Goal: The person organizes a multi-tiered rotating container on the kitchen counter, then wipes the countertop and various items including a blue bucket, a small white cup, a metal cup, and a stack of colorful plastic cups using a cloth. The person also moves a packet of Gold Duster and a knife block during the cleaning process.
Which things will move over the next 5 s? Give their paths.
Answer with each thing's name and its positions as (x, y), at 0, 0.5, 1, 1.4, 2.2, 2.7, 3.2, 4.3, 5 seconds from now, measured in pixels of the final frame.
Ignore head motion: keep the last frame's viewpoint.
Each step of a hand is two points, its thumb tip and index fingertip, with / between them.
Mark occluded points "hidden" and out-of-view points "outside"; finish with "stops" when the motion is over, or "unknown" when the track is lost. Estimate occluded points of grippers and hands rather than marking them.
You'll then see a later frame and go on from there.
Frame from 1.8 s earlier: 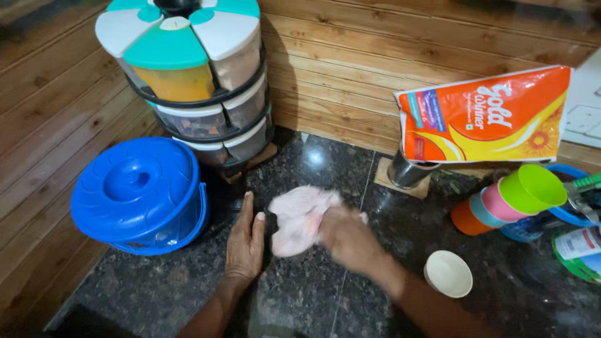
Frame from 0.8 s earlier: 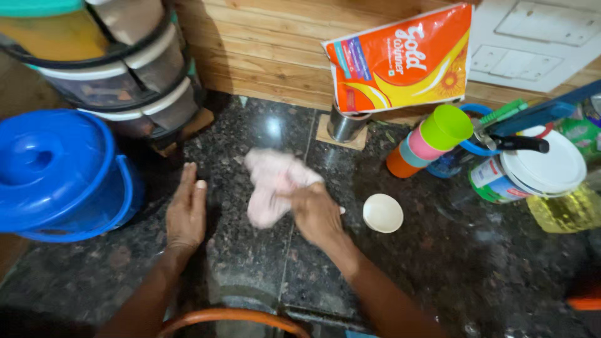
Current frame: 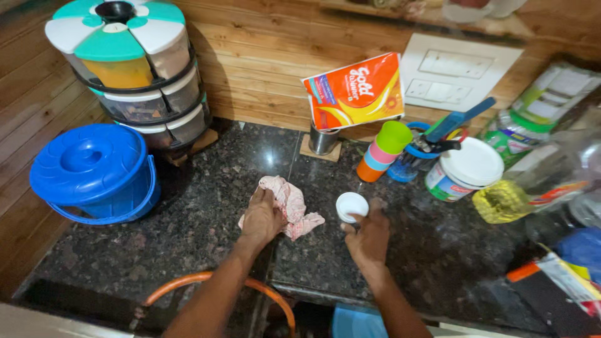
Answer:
pink checked cloth: (286, 207) (274, 197) (278, 190) (220, 224) (236, 199) (239, 187) (283, 144) (227, 201) (247, 197)
small white cup: (352, 207) (252, 198) (211, 211) hidden hidden hidden (223, 169) (210, 183) (219, 187)
left hand: (276, 208)/(270, 191) (229, 181)/(255, 185) (189, 194)/(208, 197) (211, 187)/(227, 195) (200, 175)/(216, 169) (209, 149)/(217, 142) (200, 148)/(231, 166) (204, 160)/(218, 179) (216, 163)/(226, 185)
right hand: (346, 226)/(349, 213) (280, 210)/(282, 183) (282, 177)/(284, 172) (221, 239)/(215, 222) (225, 192)/(221, 184) (239, 164)/(227, 166) (284, 144)/(283, 129) (229, 212)/(217, 198) (243, 193)/(238, 170)

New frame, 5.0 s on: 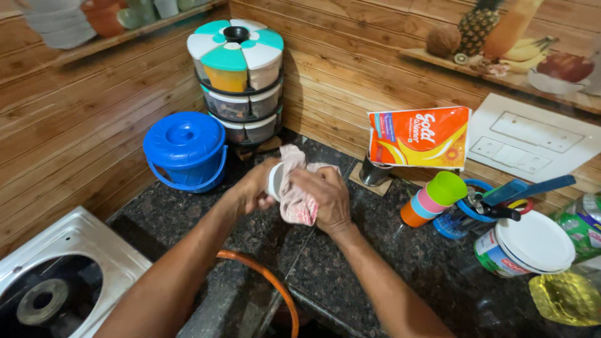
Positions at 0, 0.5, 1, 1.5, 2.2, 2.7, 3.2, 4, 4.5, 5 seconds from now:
pink checked cloth: (297, 192) (318, 193) (274, 185) (245, 208) (273, 188) (270, 176) (252, 172) stops
small white cup: (276, 181) (247, 156) (224, 191) (201, 160) (176, 44) (214, 5) (230, 26) (215, 6) (221, 21) (229, 18)
left hand: (279, 160)/(282, 181) (228, 136)/(254, 150) (220, 176)/(237, 186) (203, 159)/(207, 154) (203, 63)/(173, 50) (234, 21)/outside (224, 43)/(236, 41) (192, 36)/(193, 15) (211, 50)/(205, 16) (199, 43)/(191, 9)
right hand: (294, 190)/(296, 170) (293, 215)/(296, 199) (252, 221)/(261, 217) (255, 236)/(249, 228) (261, 217)/(255, 209) (252, 208)/(245, 195) (252, 54)/(261, 52) (220, 22)/(229, 11) (232, 47)/(240, 8) (245, 41)/(252, 15)

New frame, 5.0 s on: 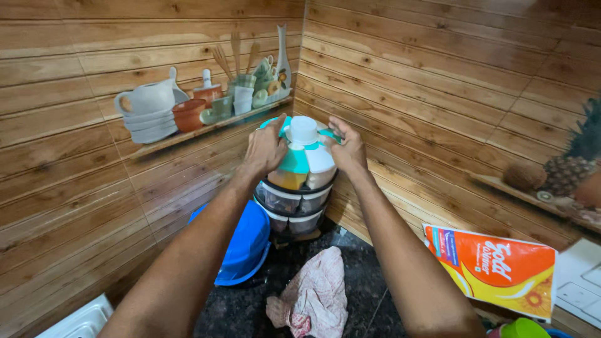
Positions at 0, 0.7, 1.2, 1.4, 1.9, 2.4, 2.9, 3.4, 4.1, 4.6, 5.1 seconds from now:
pink checked cloth: (315, 296) (334, 290) (388, 326) (354, 334) (364, 273) (363, 312) outside outside outside stops
orange Gold Winner packet: (490, 269) (490, 269) (490, 269) (490, 269) (490, 269) (490, 269) (490, 269) (490, 269) (491, 260) (503, 266) (489, 272)
steel cup with ladle: (436, 292) (436, 292) (436, 292) (436, 292) (436, 292) (436, 292) (436, 292) (436, 292) (425, 282) (433, 285) (427, 287)
left hand: (283, 140)/(284, 112) (321, 185)/(325, 170) (349, 296)/(340, 282) (335, 294)/(333, 294) (339, 300)/(330, 287) (330, 287)/(326, 278) (338, 292)/(333, 315) (430, 291)/(413, 265) (433, 303)/(415, 261) (438, 306)/(416, 266) (436, 307)/(410, 265)
right hand: (321, 140)/(331, 118) (302, 313)/(308, 277) outside outside (351, 293)/(360, 269) outside/(354, 319) outside outside (454, 274)/(467, 269) (465, 282)/(470, 280) (445, 280)/(446, 279)

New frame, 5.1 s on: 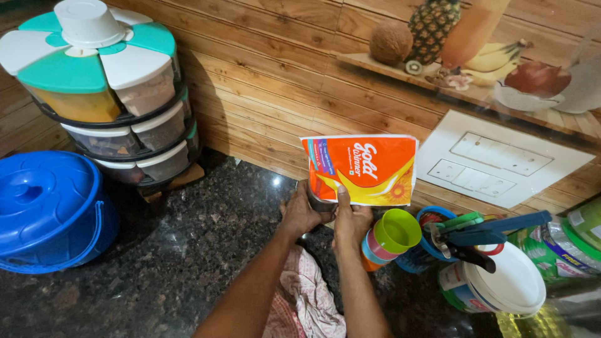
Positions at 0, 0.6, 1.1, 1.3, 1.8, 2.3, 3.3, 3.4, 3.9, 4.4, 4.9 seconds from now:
orange Gold Winner packet: (362, 170) (357, 170) (362, 168) (360, 165) (340, 165) (253, 184) (61, 247) (45, 242) (43, 225) (32, 181) outside
steel cup with ladle: (320, 200) (315, 200) (320, 198) (318, 195) (302, 202) (227, 227) (36, 294) (27, 290) (16, 282) (4, 273) (4, 273)
flat wooden block: (329, 222) (329, 222) (329, 222) (330, 209) (310, 211) (224, 247) outside outside outside stops
left hand: (336, 216)/(310, 181) (330, 214)/(307, 182) (335, 214)/(313, 173) (330, 217)/(311, 176) (305, 222)/(288, 185) (237, 240)/(231, 213) (81, 301)/(76, 261) (67, 288)/(41, 254) (64, 277)/(11, 240) (25, 254)/outside outside
right hand: (341, 187)/(344, 185) (340, 189)/(344, 185) (346, 185)/(342, 189) (345, 183)/(339, 180) (324, 182)/(321, 182) (246, 202)/(246, 196) (73, 268)/(92, 254) (55, 262)/(75, 243) (58, 252)/(88, 232) (52, 215)/(69, 204) (43, 201)/(52, 188)

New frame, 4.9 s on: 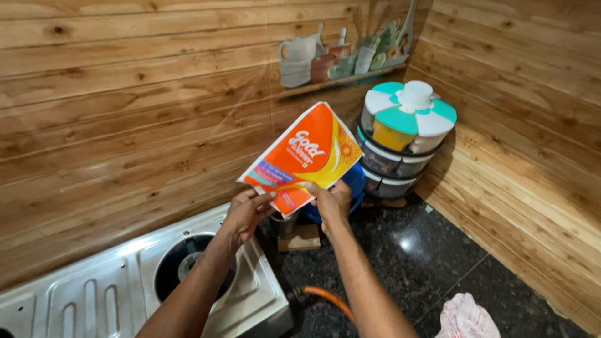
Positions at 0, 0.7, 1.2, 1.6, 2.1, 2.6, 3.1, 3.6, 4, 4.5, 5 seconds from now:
orange Gold Winner packet: (303, 158) (298, 172) (299, 163) (300, 144) (296, 144) (280, 161) (262, 178) stops
steel cup with ladle: (285, 223) (285, 223) (285, 223) (285, 223) (285, 223) (285, 223) (285, 223) (285, 223) (290, 214) (296, 223) (331, 227)
left hand: (272, 195)/(270, 192) (269, 198)/(269, 188) (269, 192)/(269, 185) (271, 183)/(268, 178) (262, 178)/(259, 161) (261, 190)/(258, 186) (251, 188)/(237, 187) (268, 194)/(255, 186) (299, 225)/(277, 194) (304, 238)/(285, 203) (338, 251)/(319, 201)
right hand: (309, 184)/(313, 178) (307, 188)/(311, 184) (309, 185)/(314, 184) (310, 169)/(319, 165) (306, 151)/(310, 145) (296, 162)/(309, 135) (297, 166)/(301, 138) (318, 194)/(312, 177) (329, 198)/(332, 170) (369, 239)/(382, 218) (367, 263)/(391, 227)

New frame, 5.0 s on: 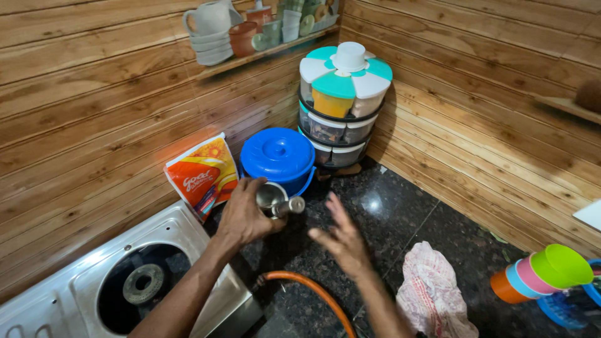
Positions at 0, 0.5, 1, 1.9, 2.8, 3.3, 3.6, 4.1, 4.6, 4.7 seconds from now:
pink checked cloth: (434, 293) (434, 293) (434, 293) (434, 293) (370, 244) (361, 234) (362, 239) (355, 246) (342, 257) (353, 246)
steel cup with ladle: (271, 201) (272, 208) (247, 203) (283, 199) (369, 218) (365, 210) (364, 206) (364, 214) (368, 214) (371, 213)
left hand: (285, 223)/(263, 178) (282, 233)/(271, 182) (265, 223)/(250, 184) (283, 196)/(281, 172) (373, 220)/(359, 218) (362, 208)/(347, 203) (359, 207)/(349, 204) (358, 202)/(347, 200) (364, 208)/(352, 203) (367, 204)/(354, 198)
right hand: (311, 230)/(334, 192) (285, 232)/(286, 217) (265, 213)/(269, 199) (386, 280)/(402, 254) (374, 236)/(382, 228) (365, 221)/(364, 217) (365, 198)/(361, 194) (360, 203)/(352, 197) (362, 215)/(355, 211) (357, 235)/(361, 228)

